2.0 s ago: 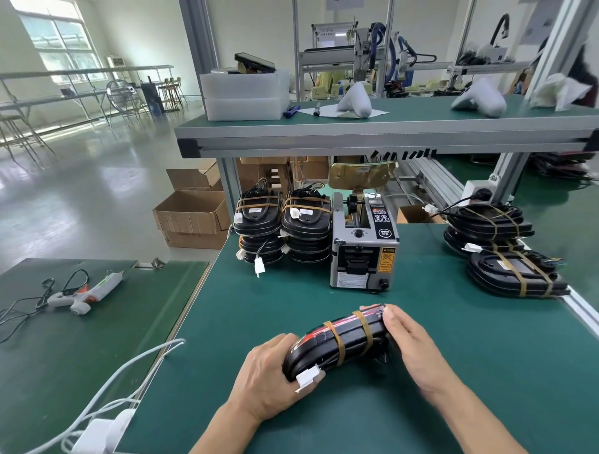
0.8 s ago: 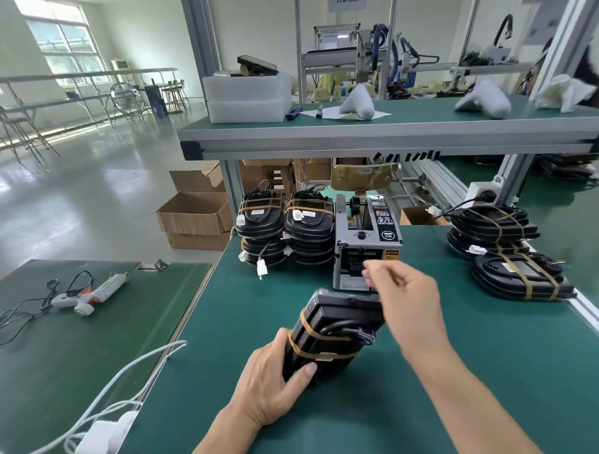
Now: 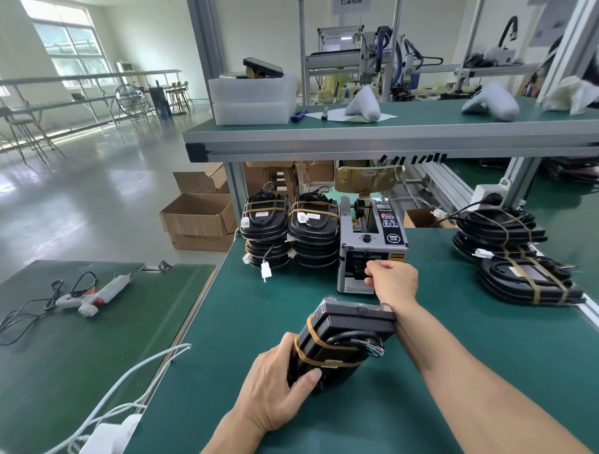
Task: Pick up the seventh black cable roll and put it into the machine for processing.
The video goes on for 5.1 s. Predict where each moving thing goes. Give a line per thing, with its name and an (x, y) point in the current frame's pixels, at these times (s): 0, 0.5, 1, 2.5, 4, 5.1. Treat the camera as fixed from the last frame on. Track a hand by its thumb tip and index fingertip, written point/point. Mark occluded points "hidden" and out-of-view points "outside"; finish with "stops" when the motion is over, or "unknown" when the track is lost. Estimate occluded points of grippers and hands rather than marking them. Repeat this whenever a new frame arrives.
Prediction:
right hand: (371, 265)/(366, 267) (371, 265)/(367, 266) (374, 264)/(370, 268) (369, 313)/(370, 311) (364, 308)/(366, 317) (361, 306)/(378, 310)

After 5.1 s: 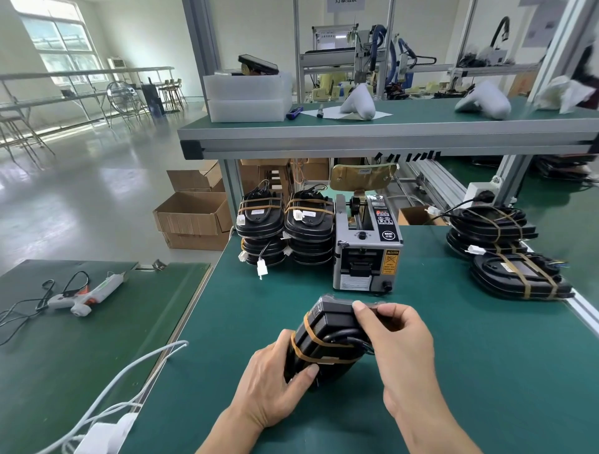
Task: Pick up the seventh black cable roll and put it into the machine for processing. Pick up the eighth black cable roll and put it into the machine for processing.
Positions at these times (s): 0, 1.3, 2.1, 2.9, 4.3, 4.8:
black oval cable unit with rubber bands: (331, 341) (317, 326) (302, 309) stops
left hand: (314, 366)/(298, 358) (296, 335)/(294, 341) (275, 316)/(276, 302) (251, 320)/(264, 327) unknown
right hand: (357, 302)/(374, 306) (348, 328)/(350, 300) (330, 288)/(328, 285) (355, 324)/(347, 336) (455, 326)/(450, 332) unknown

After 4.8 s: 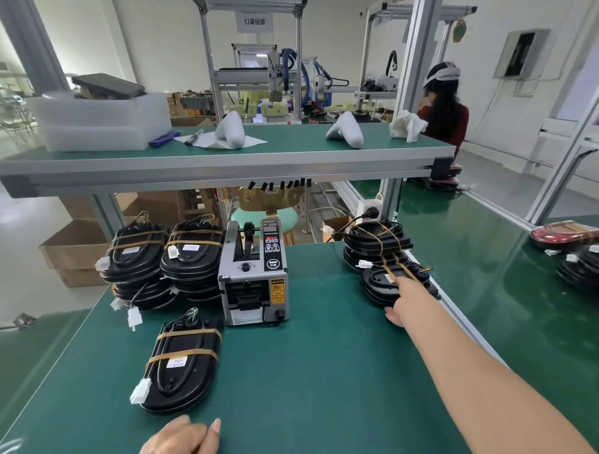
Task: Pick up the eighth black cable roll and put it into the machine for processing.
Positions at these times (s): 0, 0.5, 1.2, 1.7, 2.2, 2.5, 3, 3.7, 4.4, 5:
black oval cable unit with rubber bands: (397, 283) (397, 280) (296, 368) (217, 420) (211, 418) (200, 428) (205, 427) (203, 427) (203, 428) (191, 444)

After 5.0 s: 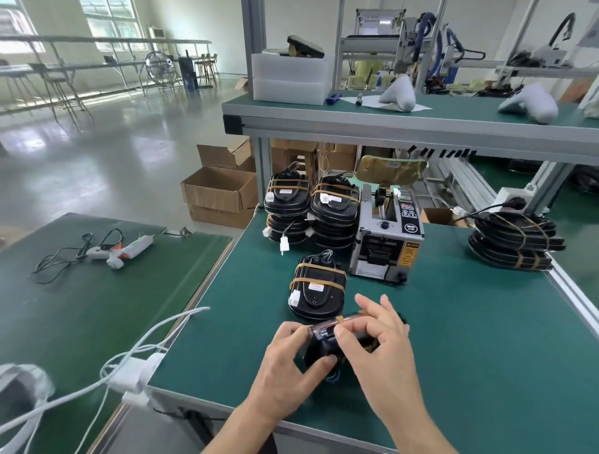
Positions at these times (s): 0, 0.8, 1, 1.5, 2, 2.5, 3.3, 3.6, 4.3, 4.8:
right hand: (336, 330)/(334, 326) (332, 330)/(331, 343) (332, 330)/(331, 344) (334, 327)/(331, 323) (331, 328)/(331, 342) (330, 327)/(330, 335) (328, 327)/(332, 345) (326, 328)/(330, 345) (324, 328)/(331, 341) (334, 325)/(341, 326)

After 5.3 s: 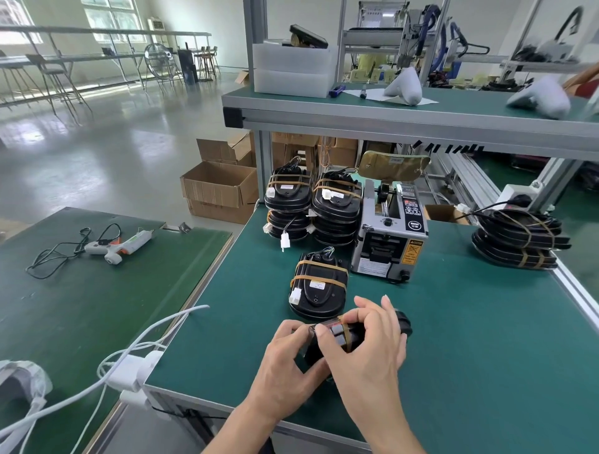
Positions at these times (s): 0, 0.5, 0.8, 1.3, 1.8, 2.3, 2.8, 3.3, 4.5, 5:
right hand: (320, 328)/(345, 326) (328, 330)/(345, 328) (325, 324)/(346, 322) (391, 258)/(390, 254) (384, 247)/(391, 250) (386, 243)/(396, 250) (385, 248)/(391, 251) (396, 307)/(396, 318) (389, 314)/(387, 318) (388, 316)/(387, 316)

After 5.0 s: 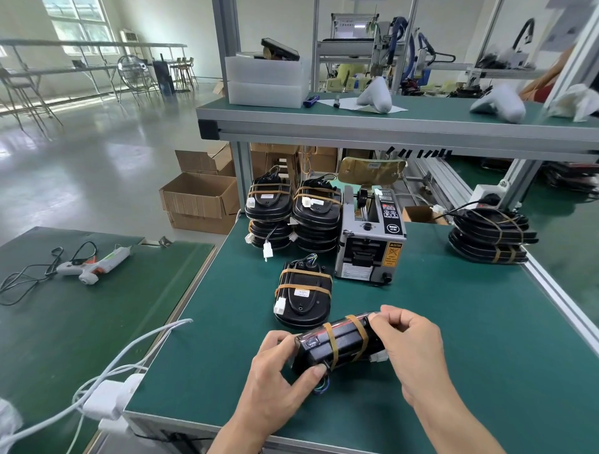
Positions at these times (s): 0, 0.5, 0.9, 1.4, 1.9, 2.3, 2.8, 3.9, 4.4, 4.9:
black oval cable unit with rubber bands: (343, 342) (344, 341) (343, 342) (343, 340) (343, 341) (343, 340) (342, 340) (342, 331) (331, 341) (341, 345)
left hand: (318, 365)/(312, 348) (320, 365)/(313, 346) (320, 363)/(315, 345) (320, 365)/(314, 347) (319, 364)/(311, 349) (317, 364)/(313, 344) (317, 364)/(313, 343) (319, 363)/(312, 328) (316, 366)/(309, 357) (324, 370)/(319, 338)
right hand: (371, 319)/(370, 320) (371, 318)/(369, 315) (369, 315)/(372, 306) (370, 315)/(378, 314) (366, 314)/(380, 307) (367, 315)/(376, 307) (371, 314)/(370, 307) (379, 294)/(372, 298) (322, 304)/(338, 297) (385, 256)/(378, 261)

